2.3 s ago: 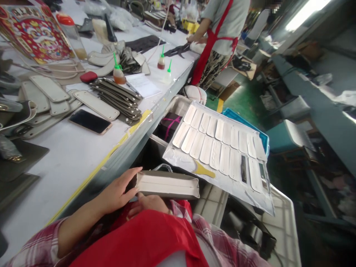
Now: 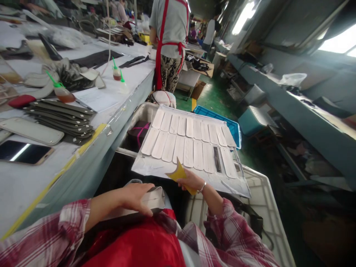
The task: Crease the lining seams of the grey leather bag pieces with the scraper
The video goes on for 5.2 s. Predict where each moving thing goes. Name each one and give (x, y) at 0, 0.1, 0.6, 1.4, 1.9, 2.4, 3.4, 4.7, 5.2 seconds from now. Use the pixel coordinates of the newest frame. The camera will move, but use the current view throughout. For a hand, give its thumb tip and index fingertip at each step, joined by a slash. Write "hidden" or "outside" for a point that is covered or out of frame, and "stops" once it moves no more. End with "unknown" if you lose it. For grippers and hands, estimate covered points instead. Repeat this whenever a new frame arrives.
grey leather bag with white base lining: (133, 208) (128, 209) (130, 207) (127, 210) (125, 213) (125, 213) (125, 212) (119, 209) (117, 210)
yellow plastic scraper: (181, 177) (180, 190) (169, 191) (167, 192) (167, 192) (166, 191) (156, 188) (115, 185) (87, 185)
left hand: (149, 215)/(154, 186) (155, 205)/(159, 187) (159, 175)/(163, 192) (157, 178)/(154, 192) (154, 186)/(157, 194) (153, 188)/(156, 194) (140, 192)/(140, 189) (61, 201)/(94, 192) (58, 207)/(96, 194)
right hand: (177, 179)/(175, 176) (176, 185)/(176, 191) (163, 179)/(167, 185) (155, 178)/(160, 183) (152, 180)/(158, 185) (151, 181)/(157, 186) (142, 180)/(148, 180) (92, 183)/(108, 182) (60, 196)/(81, 191)

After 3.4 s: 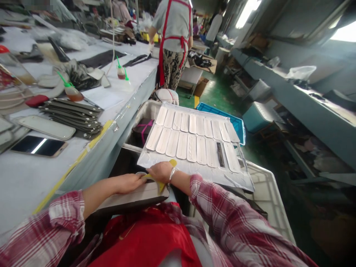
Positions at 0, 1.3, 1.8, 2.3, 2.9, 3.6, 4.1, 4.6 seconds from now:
grey leather bag with white base lining: (133, 198) (129, 195) (127, 196) (127, 196) (131, 198) (131, 198) (124, 195) (127, 199)
yellow plastic scraper: (162, 178) (125, 174) (103, 173) (99, 174) (100, 176) (109, 176) (130, 177) (189, 185)
left hand: (147, 180)/(147, 179) (78, 186)/(105, 180) (75, 191)/(106, 183) (73, 193)/(104, 186) (83, 197)/(96, 195) (90, 198)/(97, 190) (85, 188)/(103, 184) (95, 189)/(106, 186)
right hand: (149, 170)/(154, 170) (104, 172)/(117, 172) (77, 183)/(94, 179) (72, 190)/(91, 183) (74, 193)/(92, 186) (82, 188)/(99, 185) (110, 175)/(125, 175) (182, 178)/(185, 178)

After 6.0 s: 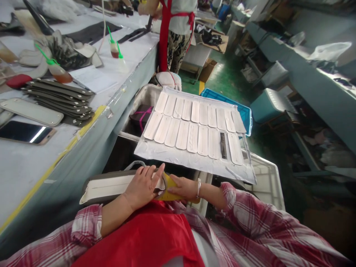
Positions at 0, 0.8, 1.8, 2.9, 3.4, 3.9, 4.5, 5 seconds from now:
yellow plastic scraper: (170, 189) (165, 190) (164, 188) hidden hidden (168, 191) (164, 200) (169, 192)
left hand: (159, 188)/(163, 165) (152, 183)/(162, 166) (157, 180)/(165, 165) (155, 202)/(163, 169) (168, 177)/(166, 166) (169, 172)/(164, 172) (167, 176)/(167, 173) (172, 173)/(167, 174)
right hand: (168, 191)/(169, 186) (162, 189)/(164, 186) (161, 188)/(162, 182) unknown

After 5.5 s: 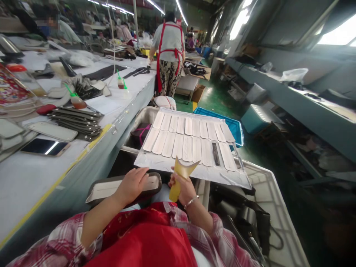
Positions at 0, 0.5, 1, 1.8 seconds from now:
yellow plastic scraper: (180, 178) (167, 167) (155, 158) (105, 202)
left hand: (147, 176)/(149, 169) (147, 184)/(151, 175) (148, 184)/(151, 173) (81, 175)/(99, 175)

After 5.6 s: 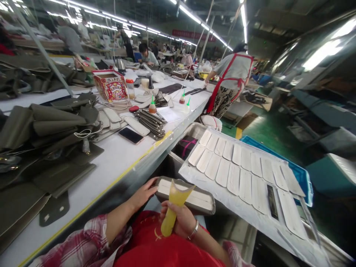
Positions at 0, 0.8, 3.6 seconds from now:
yellow plastic scraper: hidden (148, 219) (124, 166)
left hand: (158, 186)/(160, 179) (162, 169)/(169, 175) (85, 196)/(86, 189)

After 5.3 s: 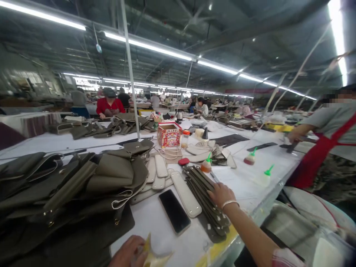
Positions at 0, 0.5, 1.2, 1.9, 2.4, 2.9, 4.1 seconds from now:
bunch of light grey oblong leather pieces: (157, 174) (162, 173) (176, 194) (169, 225) (175, 223) (174, 220) (162, 232)
beige cardboard sheet: hidden hidden hidden (150, 221) (143, 209) (159, 164) (167, 157)
right hand: (206, 191)/(210, 187) (190, 216)/(189, 196) (188, 203)/(186, 207) (188, 217)/(186, 219) (193, 218)/(200, 211) (197, 226)/(195, 229) (176, 221)/(174, 221)

